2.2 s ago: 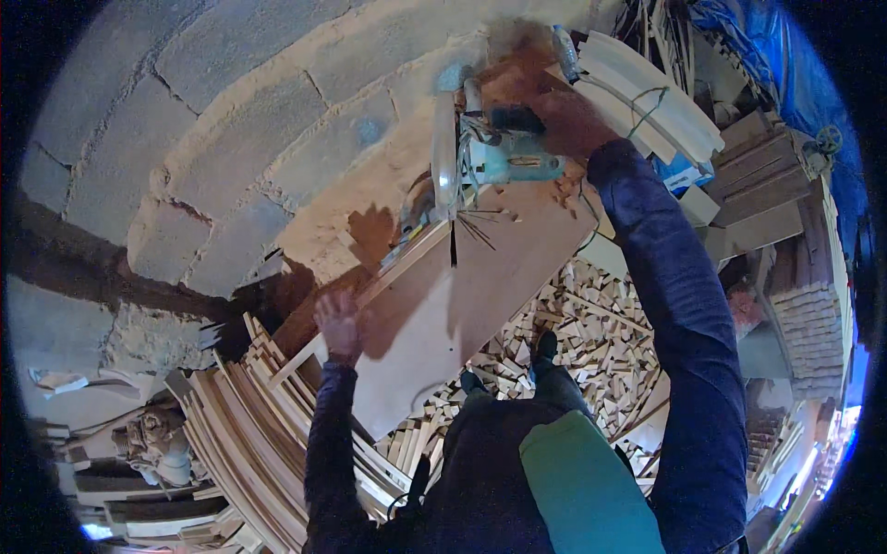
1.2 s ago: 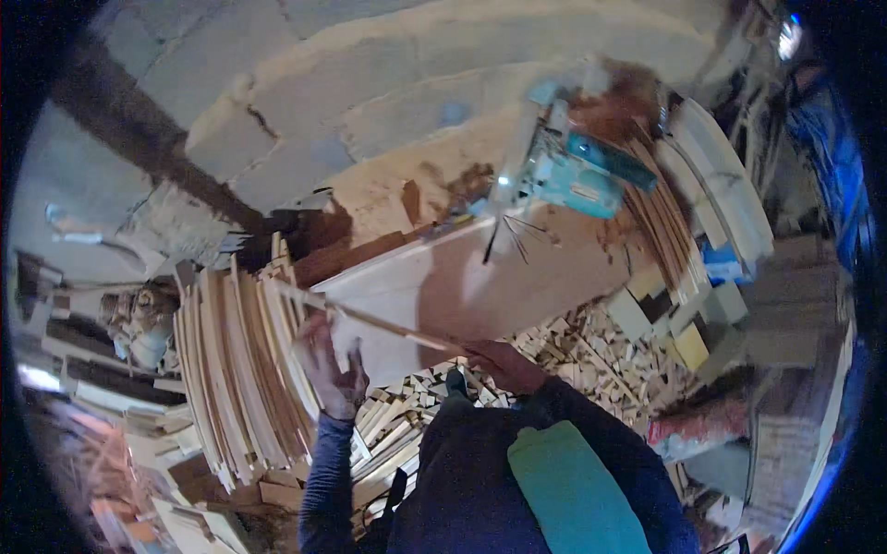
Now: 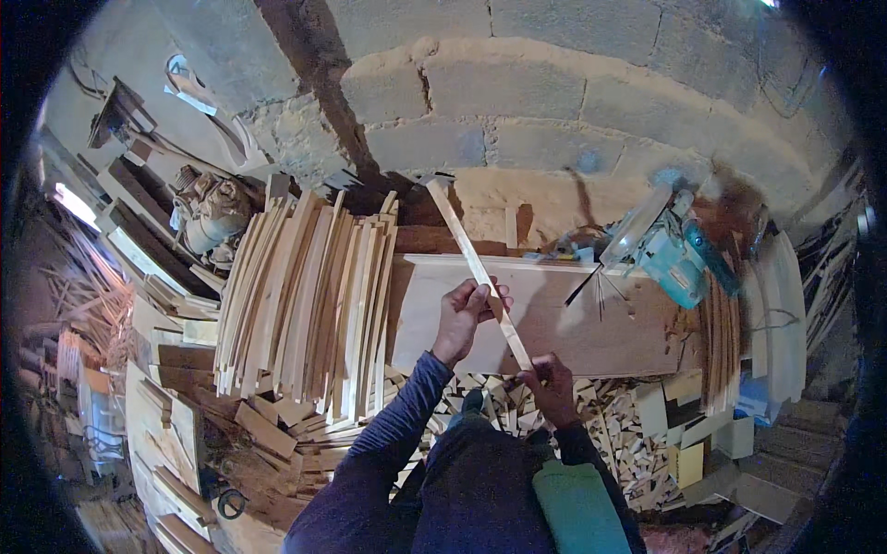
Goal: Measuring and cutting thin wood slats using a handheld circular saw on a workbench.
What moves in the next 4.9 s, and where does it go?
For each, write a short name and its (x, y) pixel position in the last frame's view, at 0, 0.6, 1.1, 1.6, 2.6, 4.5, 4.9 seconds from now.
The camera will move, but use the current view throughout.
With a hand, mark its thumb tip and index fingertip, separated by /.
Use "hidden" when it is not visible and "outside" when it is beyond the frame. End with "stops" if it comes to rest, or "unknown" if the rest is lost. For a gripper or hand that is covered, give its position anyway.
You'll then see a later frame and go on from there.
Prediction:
thin pale wood slat: (482, 281) (475, 291) (485, 298) (490, 305) (489, 277) (483, 268) (488, 267)
left hand: (485, 286)/(496, 282) (454, 253)/(459, 251) (446, 245)/(449, 246) (425, 231)/(436, 237) (497, 275)/(497, 263) (516, 280)/(524, 269) (515, 277)/(526, 265)
right hand: (521, 374)/(534, 369) (529, 381)/(535, 375) (547, 382)/(553, 375) (554, 385)/(559, 379) (502, 363)/(498, 357) (596, 396)/(590, 394) (591, 412)/(584, 410)

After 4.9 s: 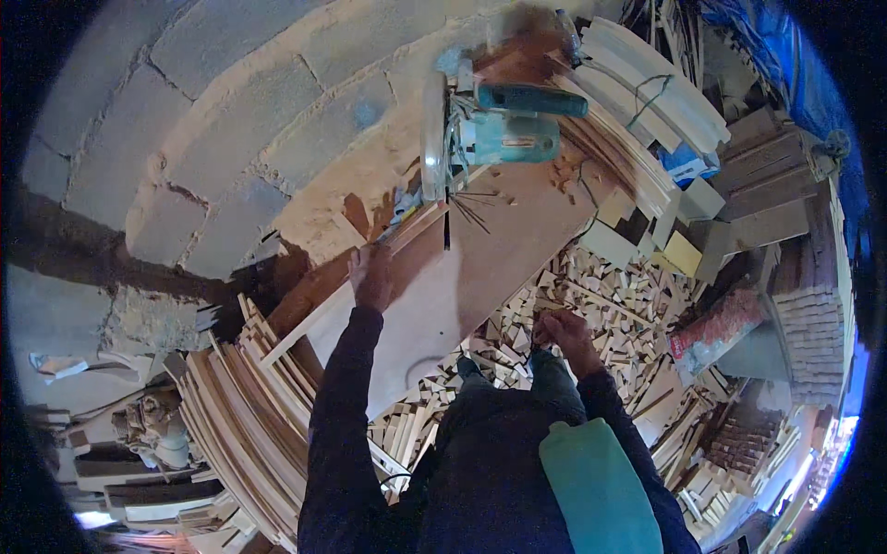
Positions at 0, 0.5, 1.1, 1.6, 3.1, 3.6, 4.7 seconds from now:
left hand: (387, 267)/(386, 249) (386, 273)/(385, 248) (390, 261)/(387, 249) (395, 257)/(385, 250) (405, 246)/(396, 245) stops
right hand: (550, 317)/(544, 319) (547, 307)/(542, 308) (546, 274)/(540, 273) (560, 138)/(555, 128) (495, 99)/(488, 80) (495, 98)/(500, 86) (497, 103)/(488, 83)

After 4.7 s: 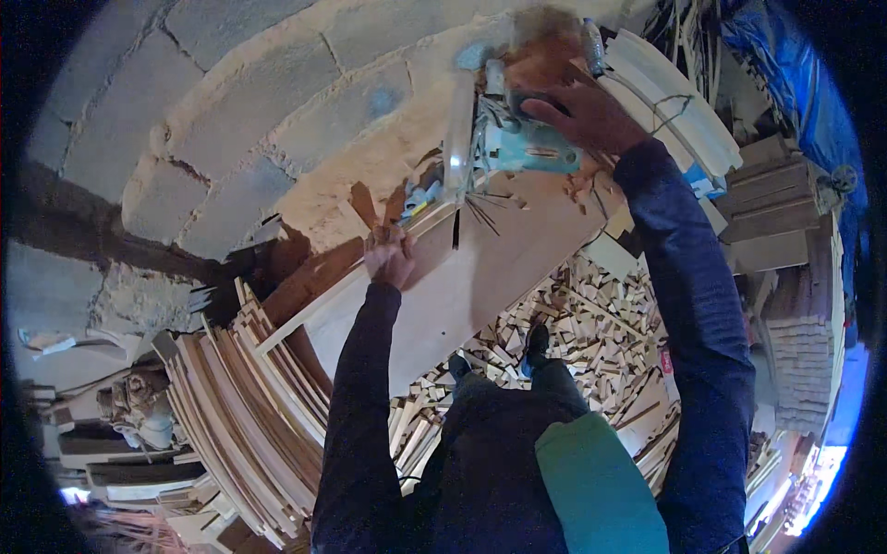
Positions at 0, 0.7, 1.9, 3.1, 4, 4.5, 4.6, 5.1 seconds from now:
teal circular saw: (516, 136) (508, 145) (511, 170) (513, 140) stops
left hand: (409, 240)/(398, 232) (411, 240)/(399, 233) (411, 239)/(402, 236) (410, 241)/(400, 233) (409, 240)/(402, 238) (370, 273)/(350, 252) (349, 287)/(329, 268) (320, 325)/(311, 314)
right hand: (532, 108)/(523, 86) (526, 132)/(522, 111) (512, 195)/(531, 154) (522, 143)/(527, 109) (564, 121)/(549, 99) stops

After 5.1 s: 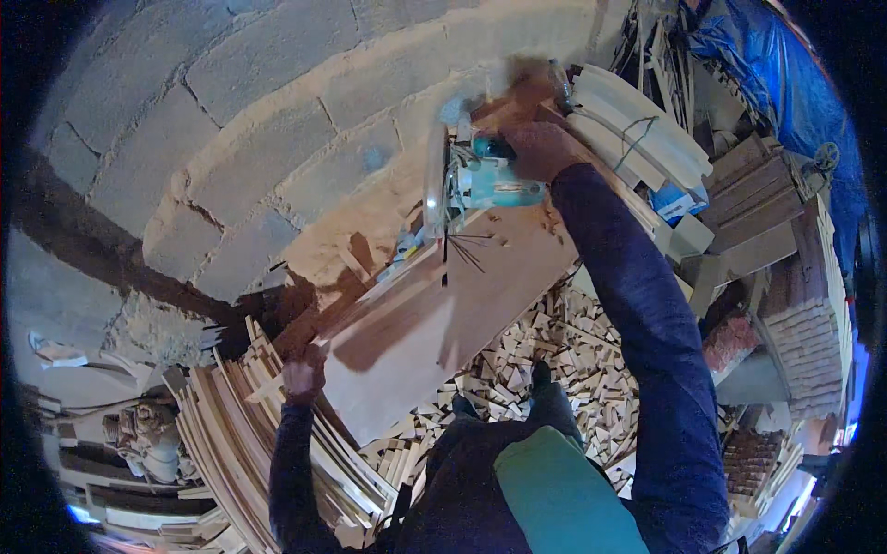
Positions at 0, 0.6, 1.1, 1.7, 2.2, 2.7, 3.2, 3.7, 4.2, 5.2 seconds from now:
thin pale wood slat: (353, 321) (579, 311) (599, 233) (587, 224) hidden hidden hidden hidden hidden hidden
thin pale wood slat: hidden hidden hidden hidden hidden (322, 430) (361, 445) (408, 400) (417, 398) (424, 392)
thin pale wood slat: hidden hidden hidden hidden hidden hidden (358, 445) (406, 402) (414, 398) (420, 394)
left hand: (324, 359)/(316, 350) (496, 389)/(493, 381) (612, 228)/(607, 233) (604, 232)/(593, 233) (407, 417)/(401, 419) (326, 444)/(322, 445) (345, 433)/(343, 429) (410, 419)/(406, 421) (411, 433)/(407, 425) (410, 429)/(390, 410)
right hand: (518, 157)/(507, 139) (645, 237)/(646, 237) (624, 330)/(620, 334) (647, 329)/(641, 334) (589, 334)/(587, 341) (516, 381)/(516, 388) (445, 386)/(441, 387) (407, 367)/(403, 370) (431, 366)/(415, 361) (471, 342)/(448, 329)

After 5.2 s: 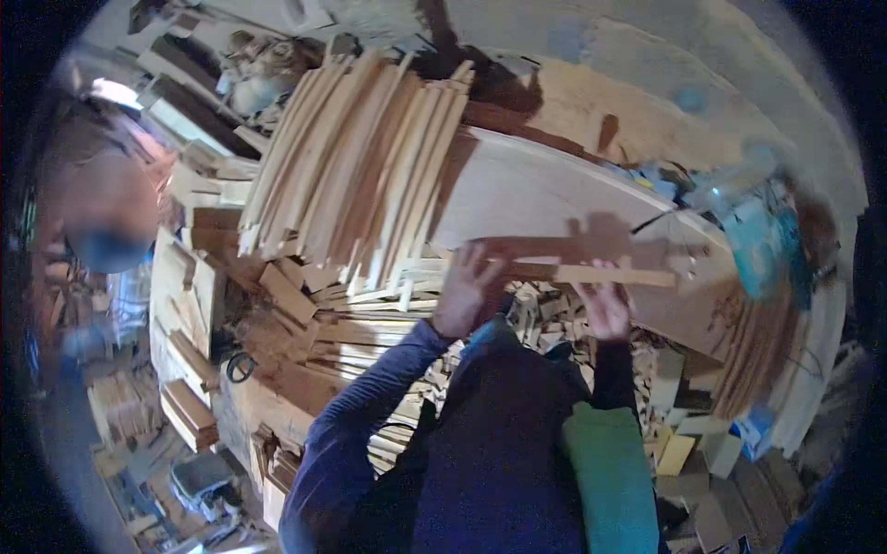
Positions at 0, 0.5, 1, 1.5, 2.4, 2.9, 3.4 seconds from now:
thin pale wood slat: (538, 273) (546, 285) (546, 285) (545, 281) (559, 289) (573, 274) (583, 288)
thin pale wood slat: (534, 270) (542, 283) (509, 283) (428, 131) (524, 235) (457, 231) (581, 278)
left hand: (492, 281)/(503, 251) (478, 292)/(481, 276) (472, 300)/(495, 289) (431, 128)/(449, 129) (538, 236)/(544, 215) (461, 236)/(464, 221) (576, 295)/(601, 280)
right hand: (607, 292)/(608, 263) (603, 294)/(602, 271) (604, 290)/(600, 270) (628, 287)/(619, 271) (621, 283)/(616, 283) (624, 283)/(617, 272) (629, 285)/(621, 274)

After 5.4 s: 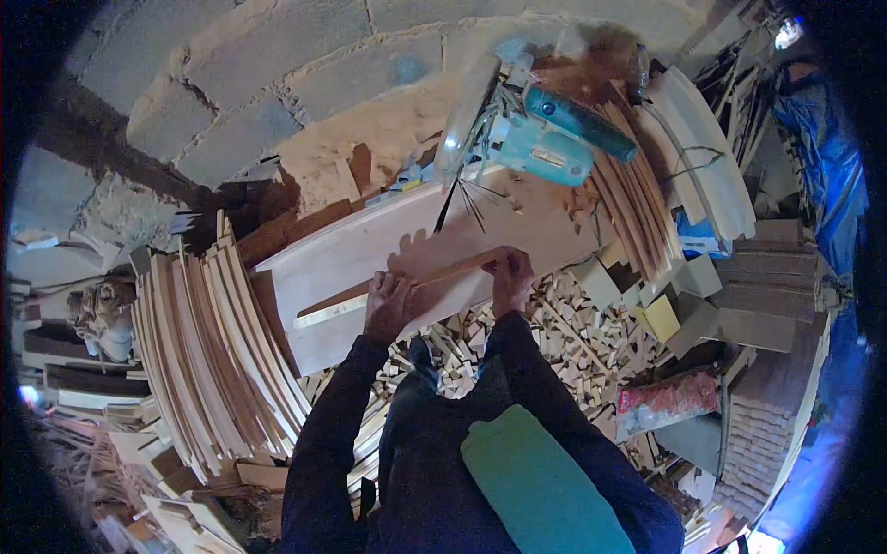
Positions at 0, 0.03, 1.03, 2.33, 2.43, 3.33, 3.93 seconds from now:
thin pale wood slat: (402, 289) (401, 290) (365, 234) (367, 232) (367, 232) (358, 227) (350, 233)
thin pale wood slat: (399, 285) (399, 286) (363, 230) (365, 228) (365, 227) (356, 223) (348, 228)
left hand: (415, 295)/(416, 283) (413, 294)/(414, 282) (378, 243)/(377, 229) (313, 304)/(292, 293) (301, 302)/(284, 294) (326, 269)/(311, 258) (400, 219)/(385, 186)
right hand: (503, 252)/(505, 250) (501, 252)/(503, 249) (469, 199)/(469, 192) (459, 199)/(457, 199) (459, 199)/(458, 200) (454, 198)/(456, 190) (636, 165)/(652, 150)

